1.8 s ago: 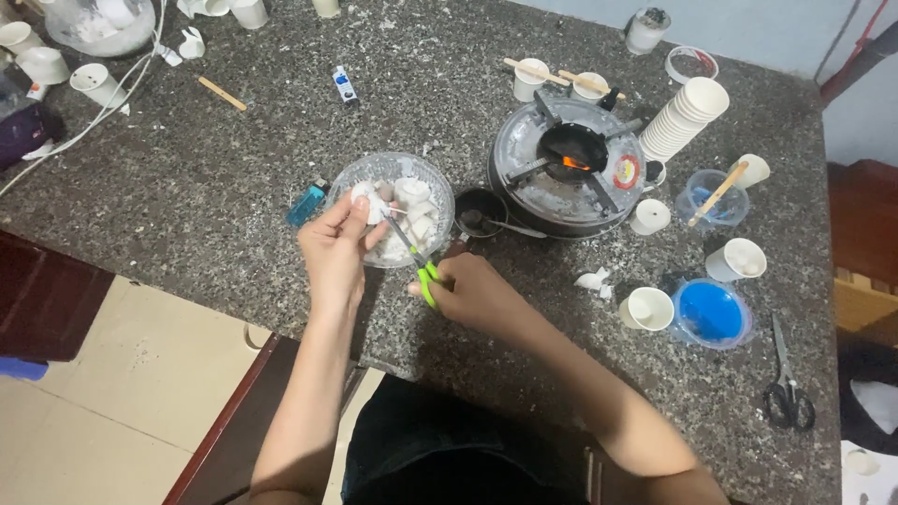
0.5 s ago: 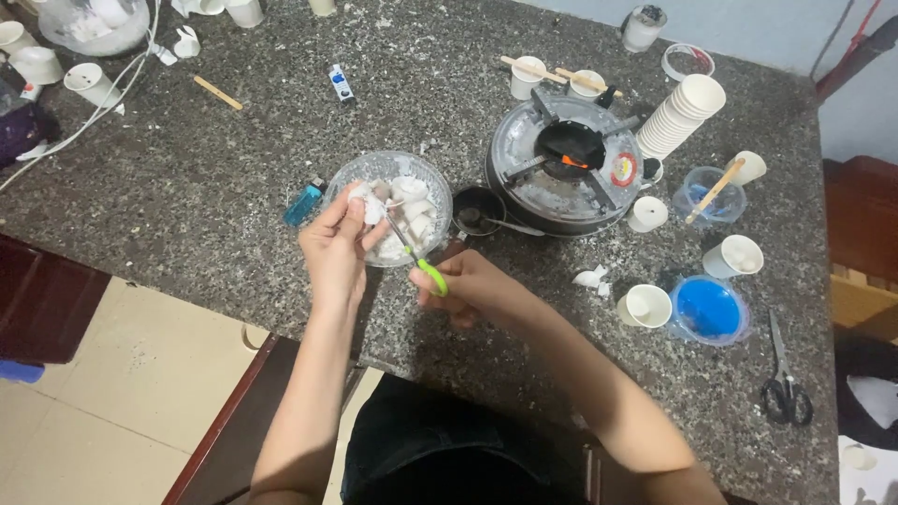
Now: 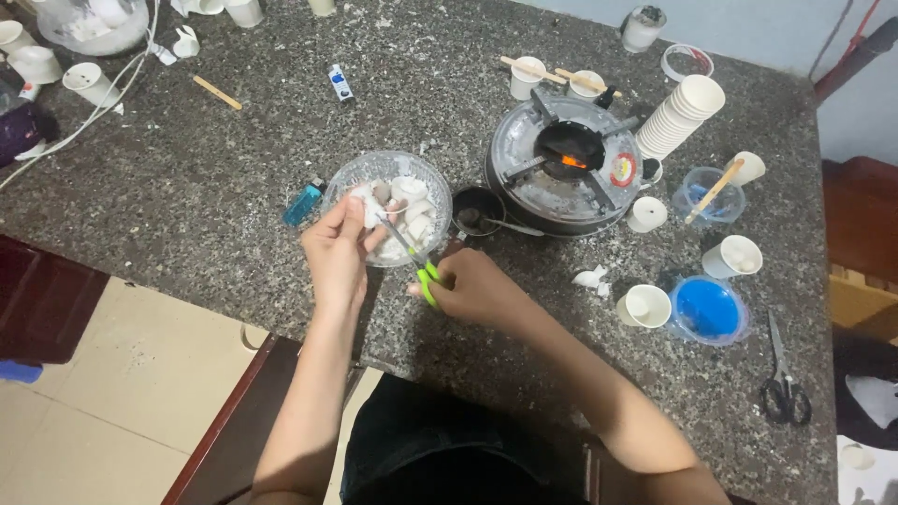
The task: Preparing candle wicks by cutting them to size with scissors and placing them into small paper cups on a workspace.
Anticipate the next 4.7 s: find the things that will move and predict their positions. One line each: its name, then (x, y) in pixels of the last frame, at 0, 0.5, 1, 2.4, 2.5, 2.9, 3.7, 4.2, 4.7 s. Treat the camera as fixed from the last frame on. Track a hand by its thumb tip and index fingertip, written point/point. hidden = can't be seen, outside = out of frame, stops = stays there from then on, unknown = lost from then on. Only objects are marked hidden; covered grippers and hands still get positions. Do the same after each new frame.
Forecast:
green-handled scissors: (417, 261) (418, 261) (423, 260) (609, 319) stops
wick with white wax stub: (369, 206) (369, 209) (374, 208) (443, 230) (466, 240) (449, 247) (544, 251) (640, 319) (643, 310)
left hand: (355, 197)/(361, 185) (349, 201)/(352, 185) (357, 198)/(364, 183) (476, 242)/(458, 221) (508, 255)/(487, 235) (482, 247)/(470, 240) (540, 271)/(543, 248) (620, 332)/(633, 321) (640, 320)/(642, 318)
right hand: (433, 285)/(445, 308) (413, 284)/(432, 308) (411, 280)/(430, 303) (519, 314)/(530, 287) (478, 306)/(492, 272) (490, 266)/(489, 259) (535, 248)/(541, 256) (661, 318)/(660, 324) (776, 169)/(771, 176)

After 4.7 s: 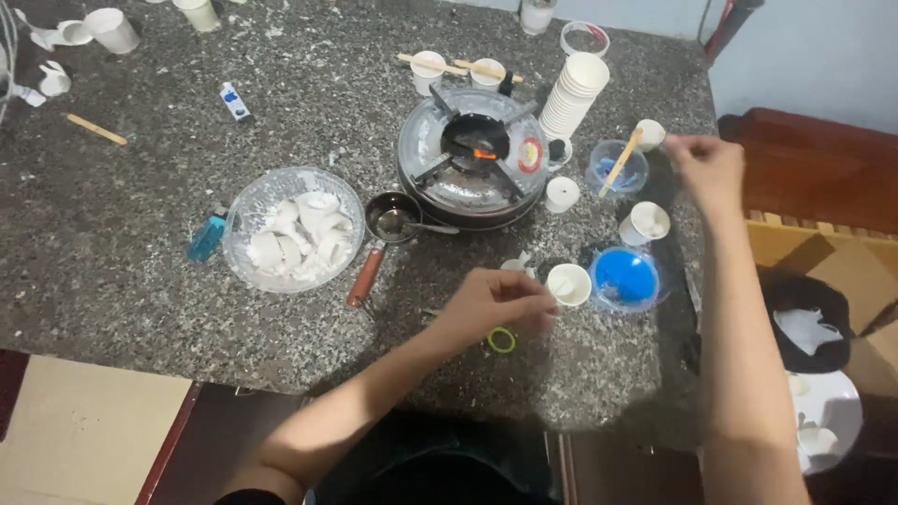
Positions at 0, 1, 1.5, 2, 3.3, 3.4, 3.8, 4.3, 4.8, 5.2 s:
wick with white wax stub: (553, 296) (621, 260) (601, 254) (595, 257) hidden hidden hidden hidden hidden hidden
wooden craft stick: (622, 161) (680, 222) (608, 242) (589, 242) (592, 272) (583, 277) (565, 275) (562, 272) (568, 263) (497, 259)
small white paper cup: (568, 285) (568, 285) (568, 285) (568, 285) (568, 285) (568, 285) (568, 285) (569, 286) (570, 275) (502, 271)
left hand: (550, 307)/(554, 304) (617, 263)/(611, 281) (600, 254)/(600, 259) (590, 255)/(602, 264) (548, 260)/(555, 251) (542, 261)/(552, 254) (539, 268)/(543, 264) (536, 265)/(537, 262) (490, 274)/(494, 265) (444, 279)/(446, 265)
right hand: (667, 137)/(666, 144) (713, 267)/(721, 264) (623, 282)/(636, 281) (603, 287)/(612, 290) (605, 269)/(605, 269) (592, 273)/(590, 275) (573, 277)/(576, 281) (568, 282)/(577, 268) (553, 296)/(577, 231) (492, 294)/(494, 241)

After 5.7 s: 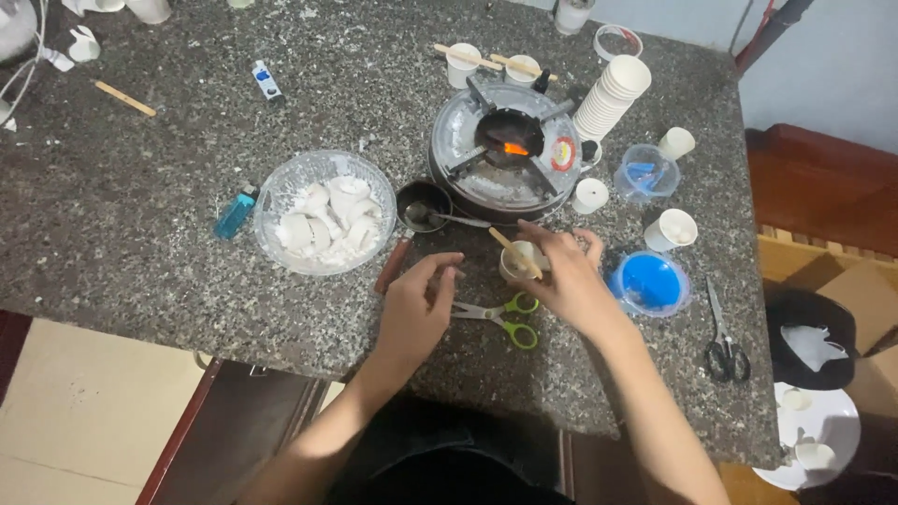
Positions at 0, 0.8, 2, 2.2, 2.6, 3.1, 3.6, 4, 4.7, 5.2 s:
left hand: (448, 271)/(463, 261) (506, 276)/(510, 261) (536, 289)/(523, 274) (535, 287)/(523, 273) (535, 288)/(525, 277) (531, 287)/(523, 277) (536, 286)/(521, 277) (523, 290)/(518, 275) (499, 292)/(496, 276) (411, 265)/(394, 255)
right hand: (513, 285)/(520, 231) (526, 260)/(523, 262) (533, 248)/(529, 254) (531, 250)/(529, 256) (533, 246)/(529, 252) (531, 248)/(525, 247) (529, 255)/(527, 258) (525, 258)/(525, 256) (526, 260)/(521, 256) (551, 241)/(549, 244)

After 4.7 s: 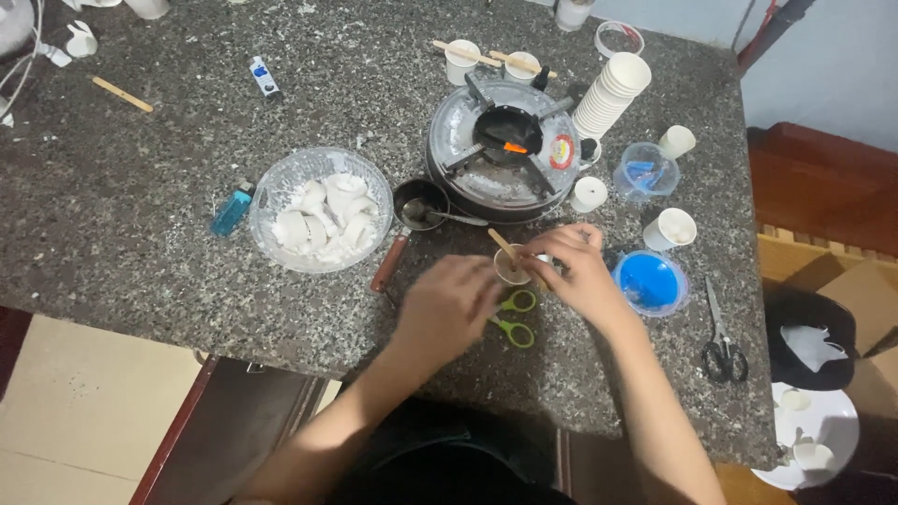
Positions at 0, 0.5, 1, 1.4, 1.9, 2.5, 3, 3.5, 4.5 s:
small metal pot with wooden handle: (420, 205) (420, 205) (419, 206) (432, 208) (488, 224) (500, 237) (500, 234) (502, 232) (514, 236)
metal spoon: (452, 216) (452, 216) (452, 216) (452, 216) (531, 251) (563, 266) (563, 271) (565, 269) (579, 272)
left hand: (496, 292)/(494, 275) (408, 263)/(391, 253) (407, 245)/(419, 256) (416, 251)/(440, 262) (463, 279)/(471, 283) (480, 283)/(472, 278) (481, 286)/(470, 275) (482, 286)/(469, 270) (486, 293)/(480, 274)
right hand: (524, 259)/(519, 256) (549, 241)/(547, 244) (557, 242)/(557, 248) (542, 255)/(542, 237) (538, 250)/(539, 241) (583, 273)/(570, 263) (585, 279)/(576, 278) (586, 278)/(574, 272) (596, 283)/(585, 273)

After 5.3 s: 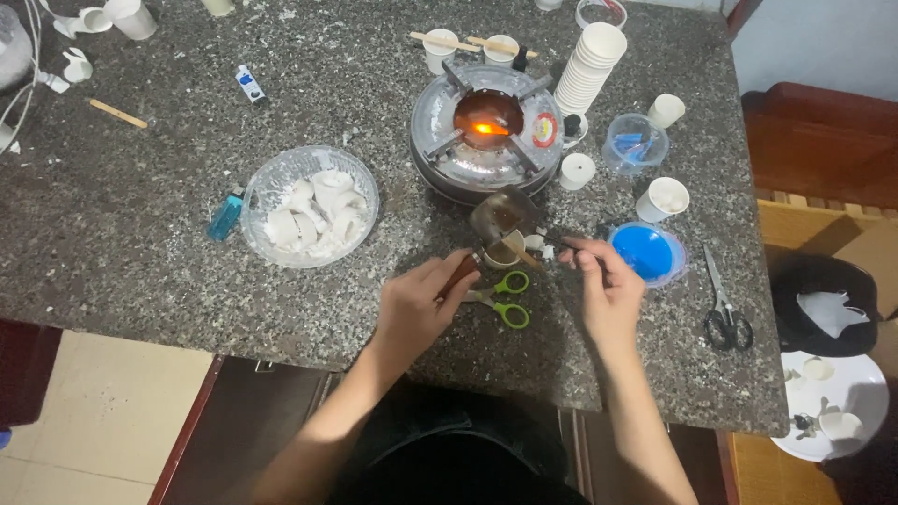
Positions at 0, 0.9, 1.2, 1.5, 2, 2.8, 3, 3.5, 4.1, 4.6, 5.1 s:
small metal pot with wooden handle: (501, 215) (418, 183) (250, 169) (185, 196) (201, 201) (197, 200) (199, 200) (241, 201) (178, 212) (182, 211) (309, 128)
metal spoon: (556, 234) (537, 225) (440, 191) (348, 223) (344, 239) (356, 237) (350, 215) (320, 219) (349, 189) (333, 233) (336, 246)
left hand: (474, 275)/(469, 254) (393, 237)/(396, 228) (245, 231)/(250, 223) (190, 254)/(197, 249) (217, 258)/(224, 252) (214, 259)/(219, 252) (214, 257)/(221, 251) (236, 261)/(247, 258) (188, 266)/(201, 261) (188, 266)/(199, 261) (279, 178)/(293, 183)
right hand: (582, 248)/(567, 241) (593, 223)/(577, 220) (495, 179)/(476, 176) (366, 215)/(365, 214) (352, 236)/(355, 241) (379, 225)/(367, 232) (380, 209)/(368, 216) (347, 231)/(327, 228) (361, 171)/(359, 174) (325, 248)/(327, 242) (328, 264)/(328, 251)

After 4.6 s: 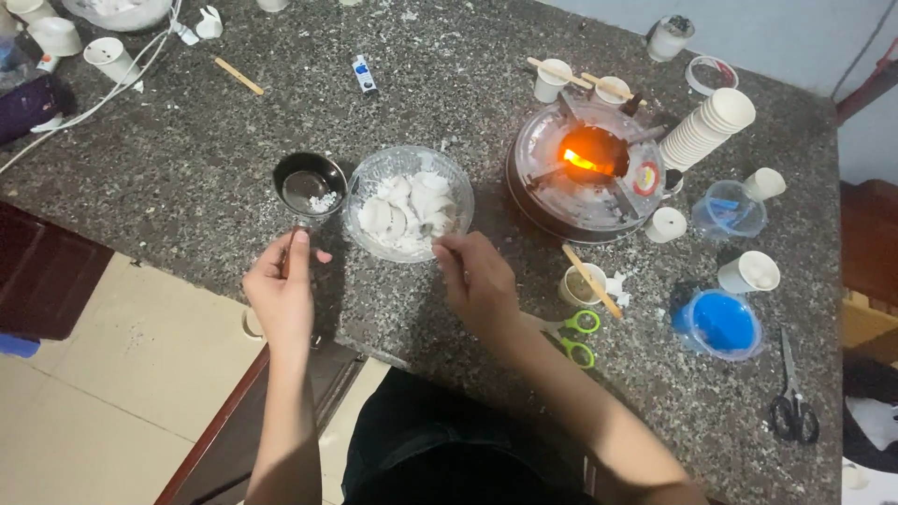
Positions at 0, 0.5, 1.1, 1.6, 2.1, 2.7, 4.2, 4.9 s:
small metal pot with wooden handle: (310, 184) (452, 133) (551, 133) (573, 119) (354, 109) (364, 154) (388, 166) (372, 171)
metal spoon: (435, 234) (429, 246) (429, 253) (425, 249) (416, 244) (420, 245) (474, 177) (468, 206)
left hand: (303, 236)/(312, 233) (412, 173)/(421, 180) (509, 163)/(499, 156) (526, 160)/(517, 147) (343, 163)/(335, 160) (357, 199)/(348, 201) (373, 216)/(361, 216) (360, 217)/(350, 221)
right hand: (435, 249)/(436, 243) (427, 263)/(428, 251) (435, 277)/(434, 256) (428, 267)/(429, 257) (420, 258)/(415, 250) (448, 247)/(435, 245) (514, 209)/(495, 189) (492, 199)/(479, 204)

